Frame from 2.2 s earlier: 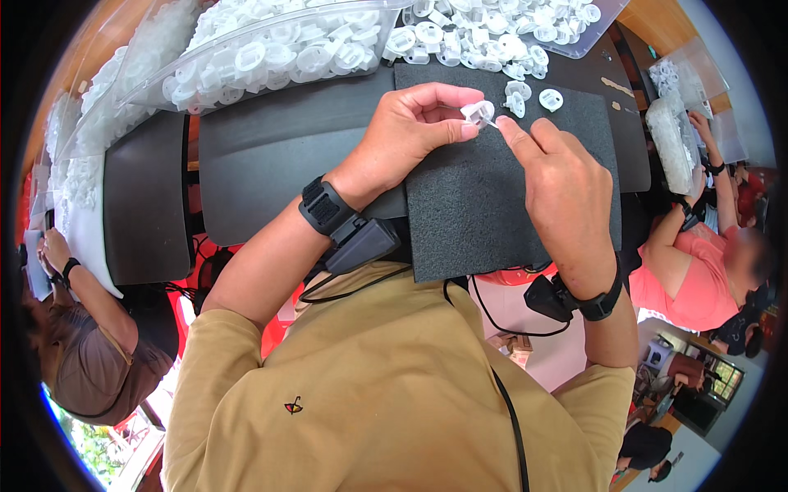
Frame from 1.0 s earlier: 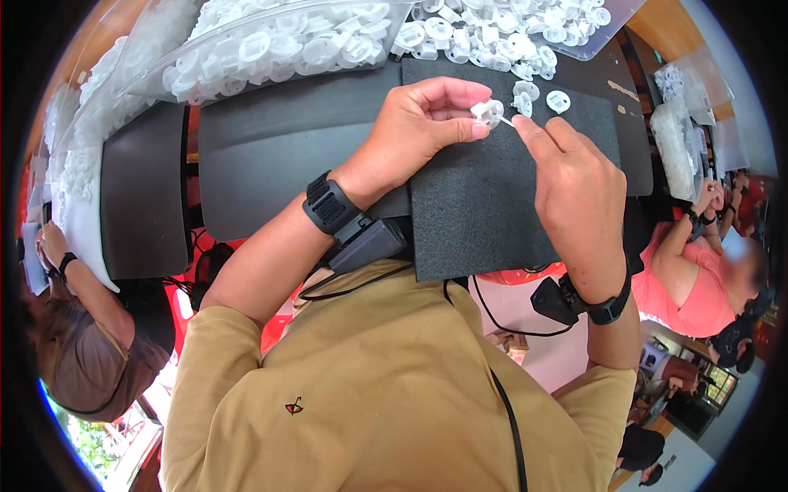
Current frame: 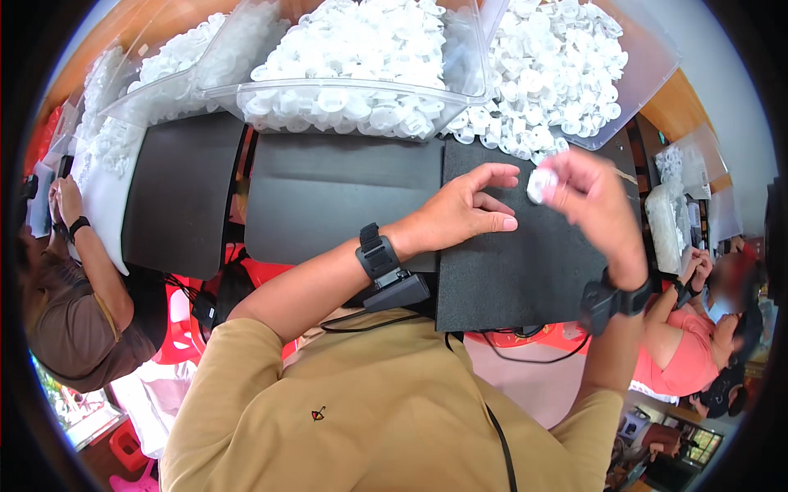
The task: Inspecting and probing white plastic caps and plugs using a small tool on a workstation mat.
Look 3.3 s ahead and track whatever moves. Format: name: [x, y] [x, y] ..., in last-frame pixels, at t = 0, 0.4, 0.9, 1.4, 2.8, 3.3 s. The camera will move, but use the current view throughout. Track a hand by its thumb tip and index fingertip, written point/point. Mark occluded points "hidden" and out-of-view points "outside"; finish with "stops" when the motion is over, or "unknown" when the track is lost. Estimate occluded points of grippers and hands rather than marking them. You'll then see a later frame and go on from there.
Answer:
thin metal probing tool: [580, 144] [597, 124] [571, 178] [547, 186] [548, 178] [536, 181]
white plastic cap: [567, 186] [567, 186] [553, 193] [512, 195] hidden hidden
white plastic cap: [537, 188] [537, 188] [537, 188] hidden [527, 194] [508, 186]
left hand: [510, 223]/[516, 178] [509, 227]/[520, 184] [508, 219]/[518, 179] [502, 199]/[509, 183] [508, 210]/[514, 173] [503, 200]/[511, 178]
right hand: [543, 188]/[539, 172] [590, 133]/[594, 113] [554, 193]/[551, 188] [529, 195]/[519, 192] [537, 189]/[542, 182] [521, 189]/[514, 194]

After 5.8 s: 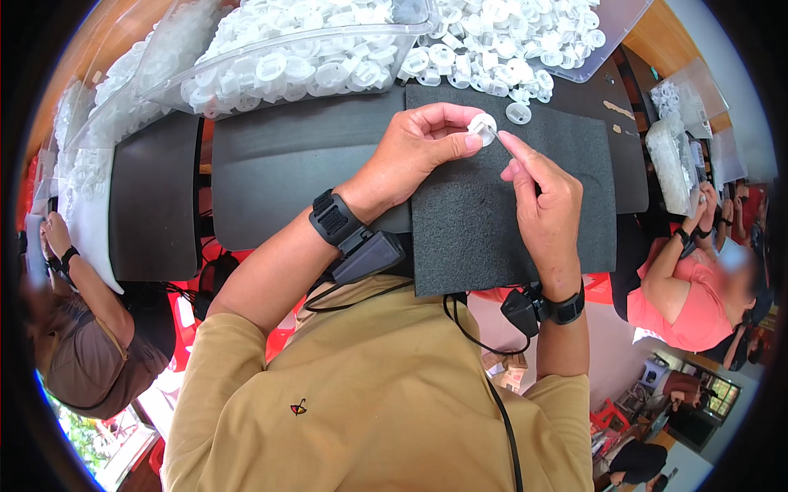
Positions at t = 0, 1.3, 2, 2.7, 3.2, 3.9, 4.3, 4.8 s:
thin metal probing tool: [496, 133] [495, 139] [500, 140] [493, 150] [497, 148] [495, 111] [479, 112] [482, 119]
white plastic cap: [483, 128] [485, 139] [485, 140] [485, 140] [485, 141] [476, 136] [465, 133] [465, 128]
right hand: [519, 168]/[505, 133] [531, 166]/[505, 145] [529, 169]/[512, 140] [524, 177]/[506, 151] [529, 177]/[511, 149] [482, 138]/[483, 135] [475, 134]/[481, 131] [500, 132]/[495, 117]

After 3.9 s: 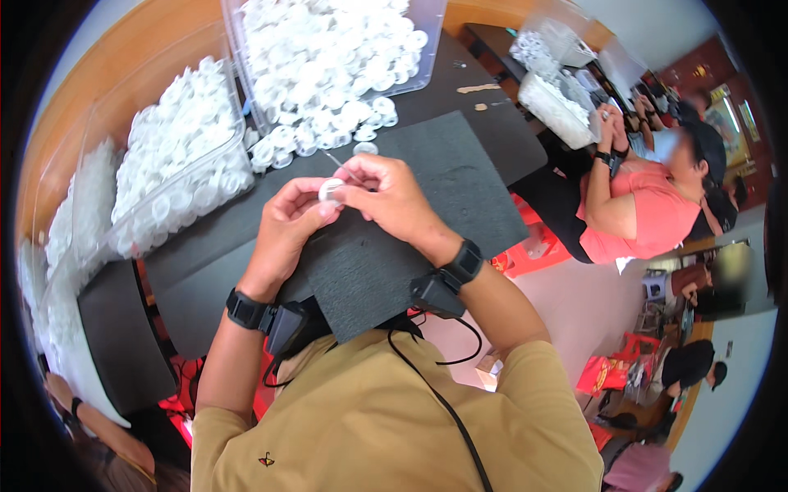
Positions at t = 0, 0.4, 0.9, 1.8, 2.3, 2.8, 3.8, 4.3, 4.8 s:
thin metal probing tool: [337, 162] [323, 171] [327, 177] [334, 187] [343, 195] [342, 190] stops
right hand: [335, 191]/[337, 187] [327, 192]/[334, 186] [344, 180]/[338, 168] [384, 200]/[344, 183] [383, 203]/[357, 192] [385, 198]/[357, 185] [381, 202]/[353, 187] stops

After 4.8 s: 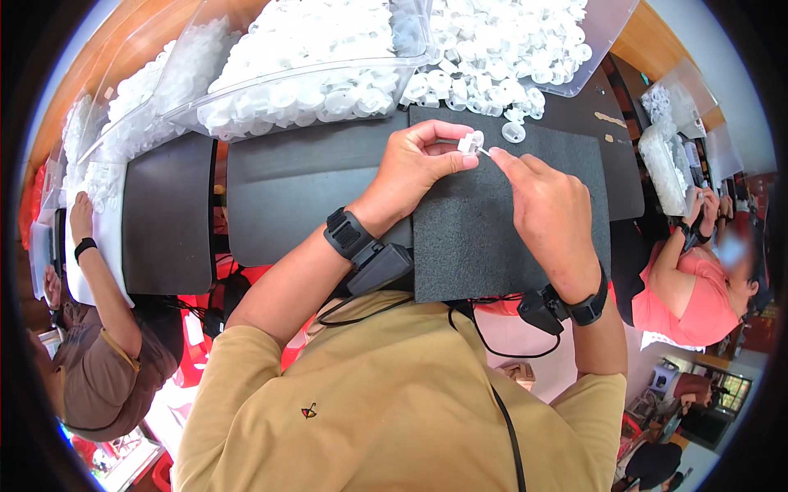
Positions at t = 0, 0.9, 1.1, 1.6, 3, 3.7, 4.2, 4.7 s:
thin metal probing tool: [485, 153] [482, 152] [479, 152] [475, 151] hidden [496, 129] [506, 132] [494, 139]
white plastic cap: [476, 149] [470, 144] [471, 144] [461, 143] hidden hidden hidden hidden
right hand: [521, 181]/[501, 154] [513, 184]/[503, 159] [507, 182]/[501, 164] [502, 180]/[501, 168] [367, 47]/[369, 25] [487, 158]/[479, 132] [488, 147]/[484, 139] [513, 162]/[499, 138]

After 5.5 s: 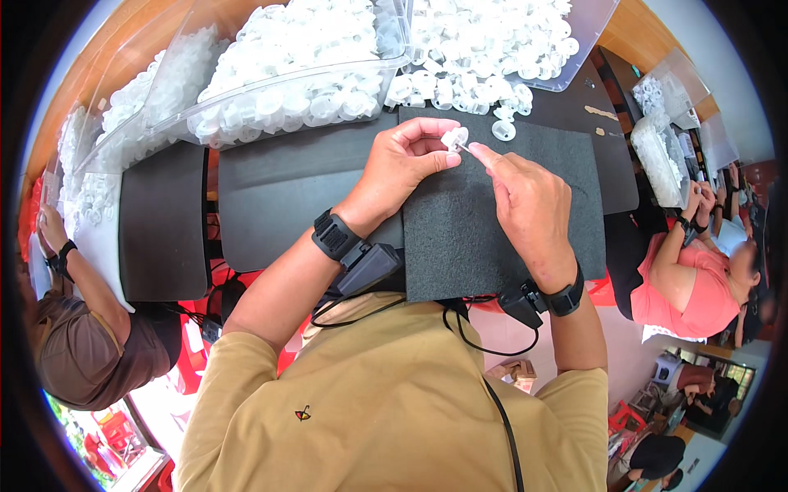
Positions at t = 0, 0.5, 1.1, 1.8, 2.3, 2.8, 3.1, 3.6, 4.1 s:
thin metal probing tool: [467, 149] [465, 154] outside [509, 120] [494, 134] [491, 135] [463, 130] stops
white plastic cap: [504, 129] [504, 129] [504, 129] [496, 137] [469, 154] [471, 157] [474, 160] [469, 161] [468, 162]
left hand: [457, 159]/[457, 127] [456, 162]/[457, 130] [469, 183]/[475, 143] [468, 170]/[466, 124] [465, 167]/[467, 146] [459, 172]/[460, 150] [453, 176]/[456, 153] [447, 171]/[449, 148] [435, 158]/[440, 143]
right hand: [502, 175]/[480, 149] [496, 175]/[484, 156] outside [500, 143]/[498, 135] [477, 158]/[473, 149] [471, 156]/[470, 153] [467, 150]/[467, 147] [456, 159]/[458, 154] [456, 159]/[457, 153]

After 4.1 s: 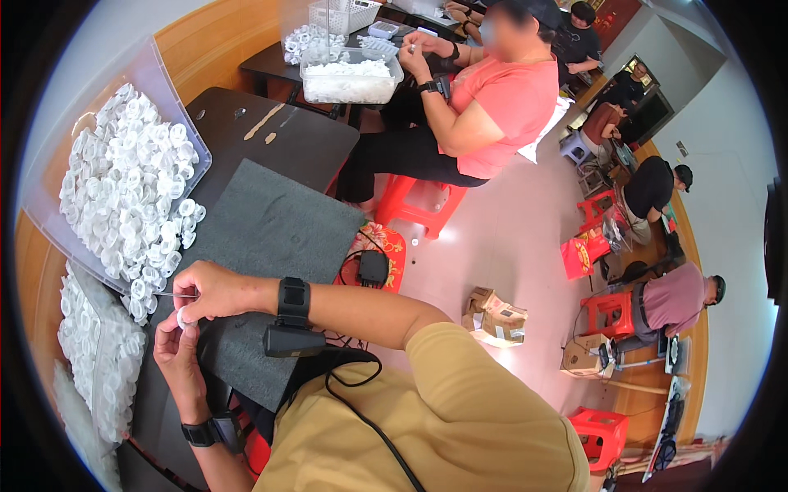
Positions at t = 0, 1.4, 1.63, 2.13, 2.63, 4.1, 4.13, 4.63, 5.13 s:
thin metal probing tool: [172, 295] [190, 303] [188, 304] [187, 304] [187, 306] [188, 303] [188, 303] [187, 305] [192, 314]
right hand: [186, 319]/[187, 312] [210, 296]/[193, 296] [216, 297]/[190, 298] [214, 297]/[191, 299] [212, 299]/[191, 300] [213, 298]/[191, 298] [213, 297]/[191, 298] [210, 300]/[191, 301] [213, 303]/[196, 308]

